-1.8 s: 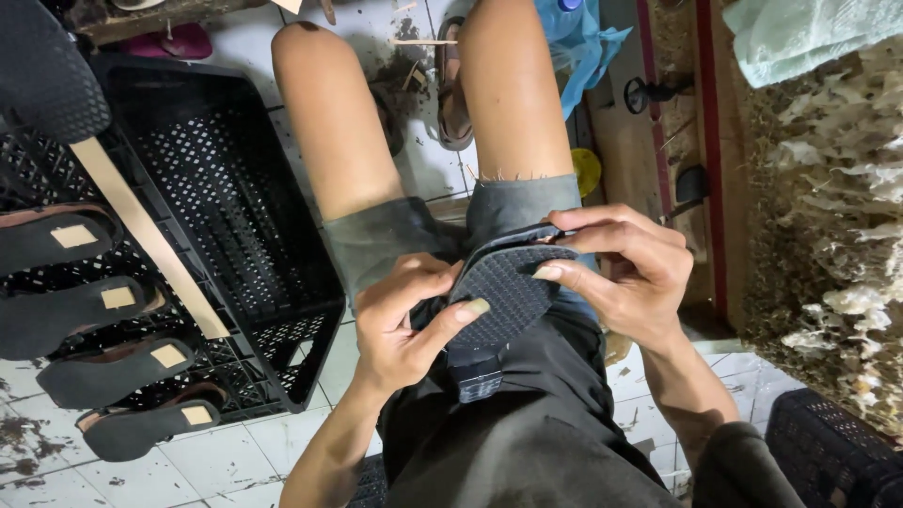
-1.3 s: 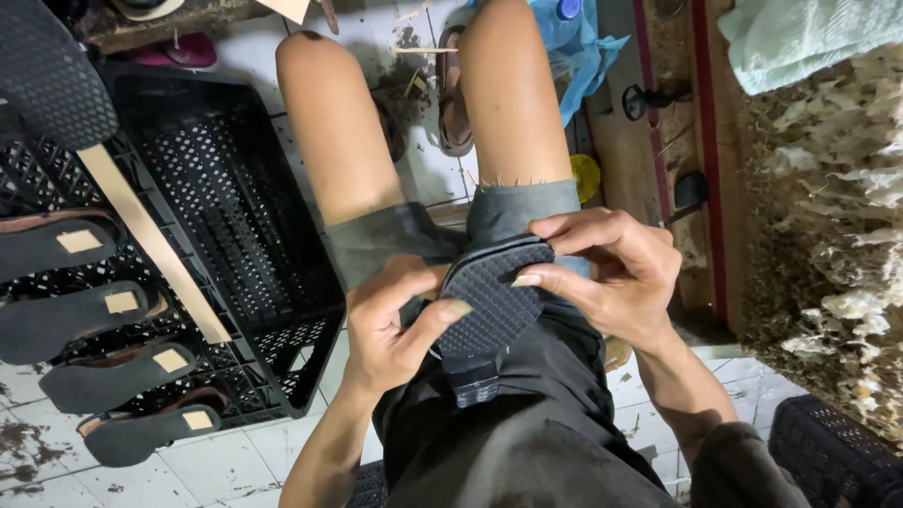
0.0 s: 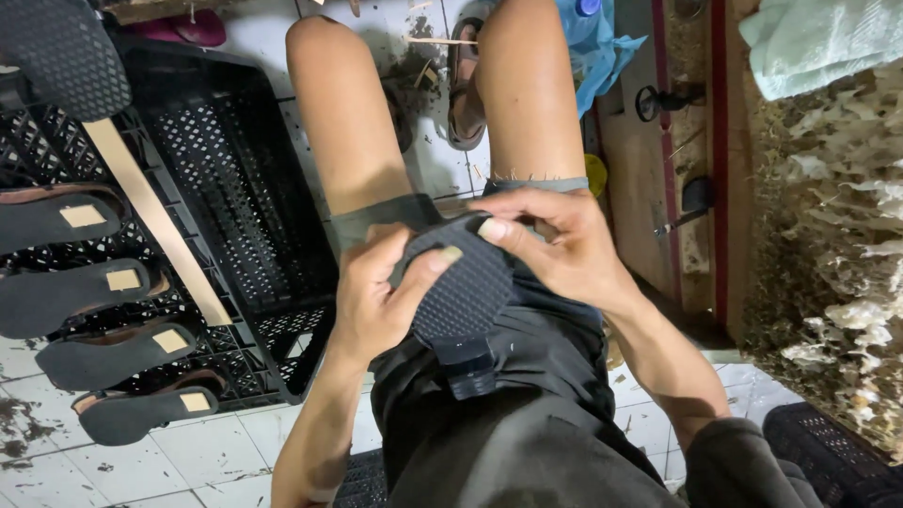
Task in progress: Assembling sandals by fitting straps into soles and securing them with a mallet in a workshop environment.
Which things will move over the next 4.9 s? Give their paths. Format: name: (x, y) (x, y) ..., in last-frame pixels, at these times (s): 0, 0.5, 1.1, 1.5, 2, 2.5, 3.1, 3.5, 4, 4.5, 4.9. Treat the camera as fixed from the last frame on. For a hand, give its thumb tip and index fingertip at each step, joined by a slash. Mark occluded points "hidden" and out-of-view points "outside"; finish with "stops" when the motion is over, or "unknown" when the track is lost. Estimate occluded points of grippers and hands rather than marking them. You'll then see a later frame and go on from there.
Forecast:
black heeled strappy sandal: (459, 294) (402, 247) (418, 258) (416, 223) (412, 211) (434, 202) (455, 198) (448, 205) (449, 199) (463, 198) (471, 205)
left hand: (450, 252)/(450, 252) (376, 248)/(378, 263) (405, 271)/(403, 288) (386, 244)/(386, 233) (394, 227)/(344, 196) (433, 220)/(433, 175) (441, 215)/(434, 205) (445, 219)/(434, 198) (446, 209)/(423, 217) (457, 216)/(453, 196) (459, 210)/(451, 207)
right hand: (480, 222)/(468, 206) (449, 313)/(471, 222) (448, 268)/(482, 250) (454, 269)/(474, 199) (433, 232)/(444, 186) (440, 211)/(448, 198) (474, 168)/(481, 163) (457, 211)/(459, 209) (461, 204)/(468, 212) (477, 213)/(473, 222) (484, 208)/(489, 204)

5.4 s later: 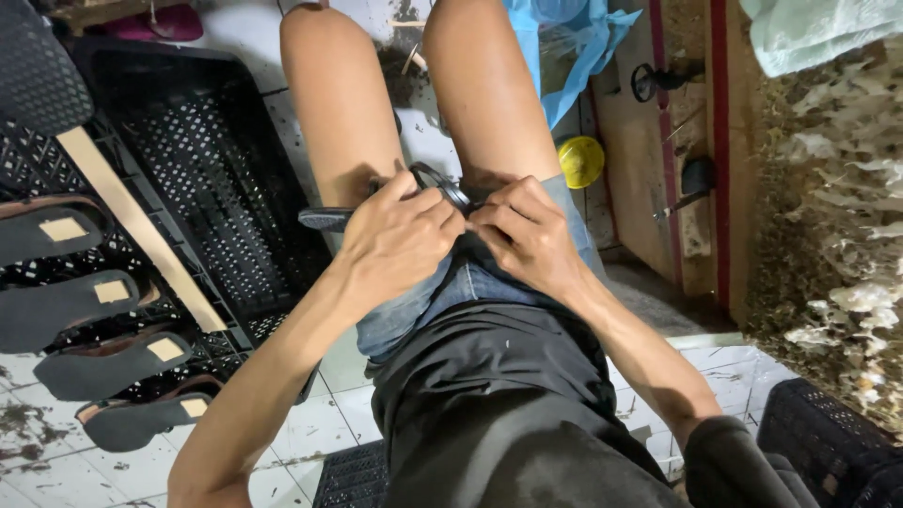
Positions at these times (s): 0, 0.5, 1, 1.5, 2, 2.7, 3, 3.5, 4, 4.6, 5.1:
black heeled strappy sandal: (451, 198) (458, 200) (402, 186) (402, 175) (398, 172) (400, 172) (401, 172) (395, 173) (392, 177) (383, 176) (403, 174)
left hand: (449, 223)/(449, 224) (456, 221)/(452, 226) (447, 160)/(460, 150) (436, 180)/(466, 155) (437, 184)/(464, 160) (443, 183)/(476, 155) (444, 185)/(477, 158) (440, 178)/(464, 161) (442, 183)/(463, 163) (443, 187)/(457, 171) (425, 184)/(417, 192)
right hand: (473, 216)/(474, 221) (489, 239)/(516, 189) (486, 208)/(508, 161) (494, 201)/(510, 151) (486, 200)/(494, 161) (489, 197)/(492, 161) (486, 200)/(491, 155) (481, 206)/(486, 169) (483, 205)/(486, 163) (471, 207)/(462, 172) (460, 207)/(450, 170)

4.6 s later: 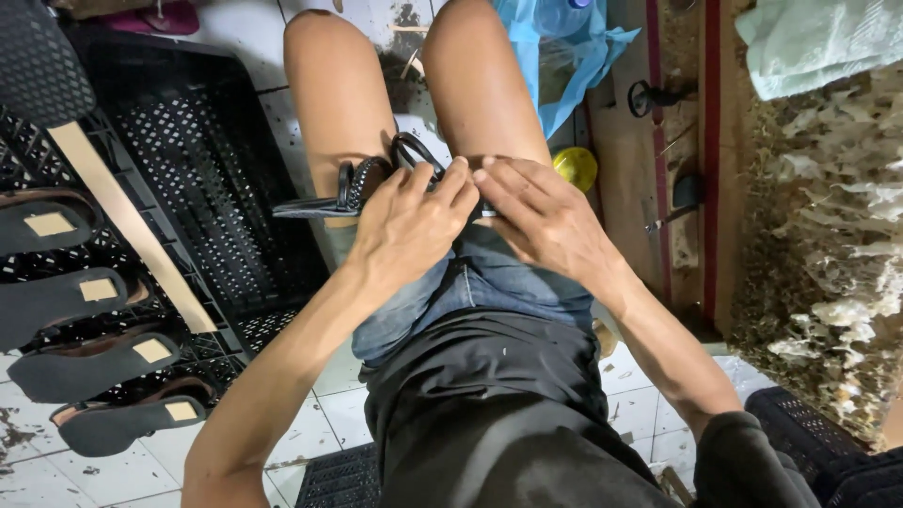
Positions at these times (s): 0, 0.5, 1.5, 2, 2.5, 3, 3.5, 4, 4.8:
black heeled strappy sandal: (392, 181) (413, 180) (416, 179) (417, 181) (418, 178) (513, 175) (539, 171) (559, 187) (568, 174)
left hand: (451, 194)/(465, 178) (435, 191)/(426, 199) (434, 203)/(437, 206) (435, 204)/(437, 213) (376, 266)/(249, 148) (519, 351)/(449, 269) (513, 312)/(432, 266) (515, 320)/(467, 284) (516, 302)/(473, 257)
right hand: (479, 215)/(472, 180) (469, 215)/(461, 178) (466, 198)/(466, 188) (467, 205)/(462, 189) (494, 219)/(493, 214) (512, 228)/(488, 220) (521, 227)/(505, 220) (526, 238)/(511, 245) (531, 239)/(520, 239)

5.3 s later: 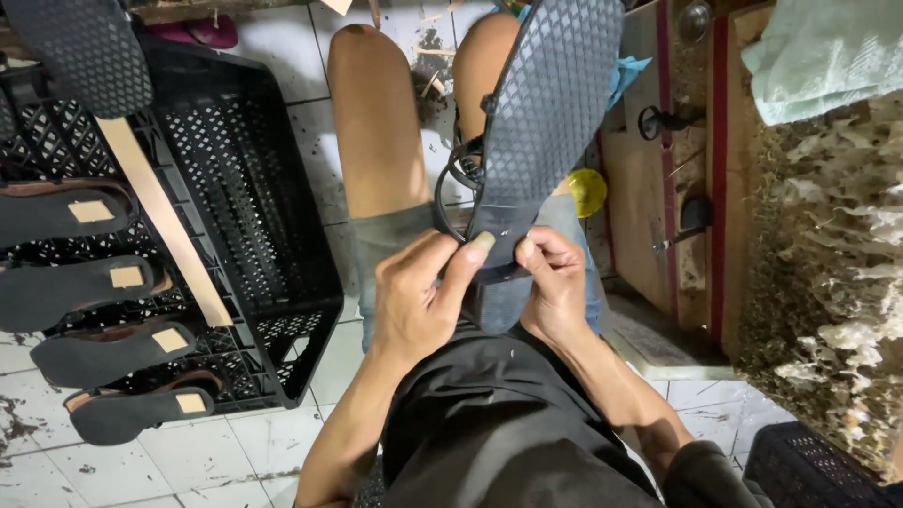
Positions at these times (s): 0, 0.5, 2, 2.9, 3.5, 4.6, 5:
black heeled strappy sandal: (525, 162) (486, 171) (447, 232) (448, 231) (452, 232) (453, 238) (457, 228)
flat rusty metal blade tool: hidden hidden (403, 4) (557, 189) (550, 245) (557, 254) (570, 246)
left hand: (481, 243)/(473, 263) (460, 239)/(434, 252) (451, 195)/(441, 124) (452, 188)/(446, 135) (468, 235)/(451, 132) (465, 251)/(449, 130) (468, 257)/(442, 124)
right hand: (525, 243)/(517, 243) (509, 245)/(520, 247) outside (504, 197)/(512, 172) (501, 242)/(503, 227) (506, 257)/(514, 239) (518, 253)/(523, 228)

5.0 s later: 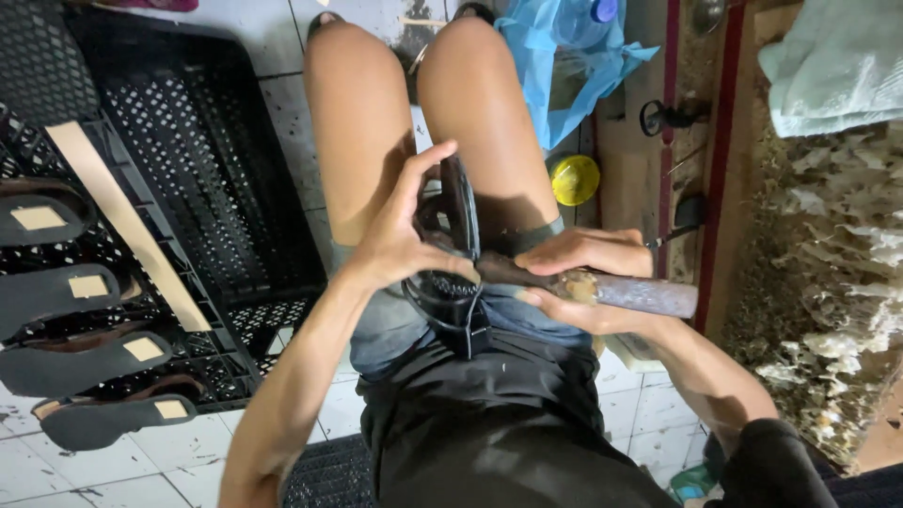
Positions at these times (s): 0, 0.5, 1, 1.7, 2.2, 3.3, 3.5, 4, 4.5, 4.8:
black heeled strappy sandal: (457, 254) (462, 295) (480, 348) (505, 359) (509, 284) (439, 206) (442, 212) (444, 201) stops
flat rusty metal blade tool: (581, 286) (642, 314) (660, 331) (697, 369) (698, 380) (609, 388) (602, 358) (576, 303) (581, 313) (586, 308)
left hand: (469, 287)/(440, 136) (477, 308)/(480, 219) (499, 367)/(503, 306) (525, 386)/(541, 349) (563, 351)/(589, 265) (497, 322)/(475, 267) (484, 316)/(472, 275) (480, 299)/(467, 252) (479, 289)/(486, 269) (463, 291)/(475, 263)
right hand: (525, 290)/(531, 264) (565, 342)/(571, 301) (576, 365)/(579, 326) (612, 403)/(617, 361) (596, 397)/(665, 334) (544, 388)/(555, 365) (546, 357)/(552, 334) (521, 314)/(524, 292) (531, 316)/(534, 293) (532, 314)/(534, 285)

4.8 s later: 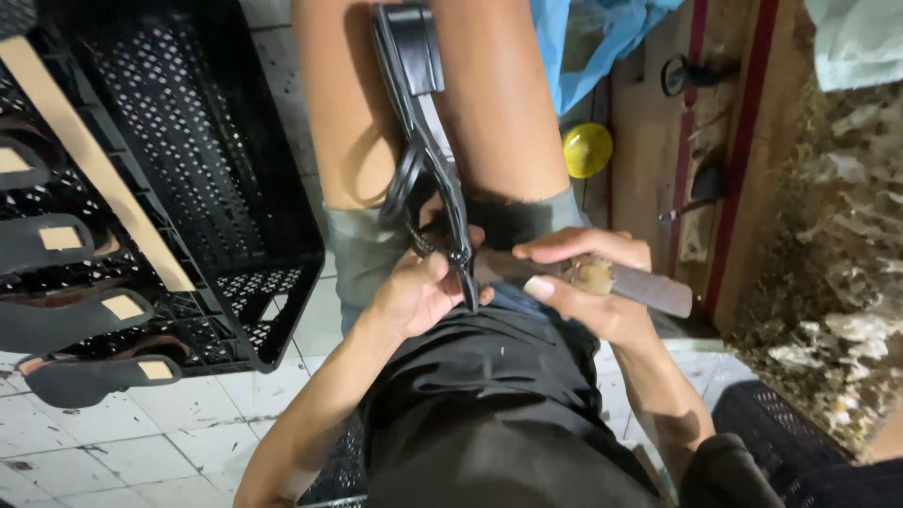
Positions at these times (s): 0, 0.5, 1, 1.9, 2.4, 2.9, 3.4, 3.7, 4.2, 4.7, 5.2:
black heeled strappy sandal: (430, 158) (434, 148) (431, 139) (447, 186) (465, 260) (457, 248) (457, 252) (458, 251) (465, 248) (461, 245) (460, 230)
flat rusty metal blade tool: (586, 277) (568, 247) (558, 188) (563, 285) (579, 297) (550, 238) (560, 229) (550, 229) (567, 218) (573, 235) (557, 232)
left hand: (452, 258)/(468, 230) (459, 240)/(460, 236) (451, 190)/(468, 213) (380, 195)/(419, 194) (455, 267)/(424, 124) (457, 261)/(439, 124) (439, 256)/(437, 133) (446, 241)/(443, 132) (454, 236)/(450, 130) (453, 230)/(448, 125) (435, 138)/(439, 116)
right hand: (525, 282)/(528, 250) (513, 252)/(518, 229) (501, 184)/(503, 164) (507, 288)/(515, 260) (523, 307)/(528, 275) (497, 249)/(497, 225) (504, 249)/(504, 217) (492, 246)/(494, 218) (505, 239)/(501, 210) (506, 244)/(507, 216) (501, 221)/(509, 190)

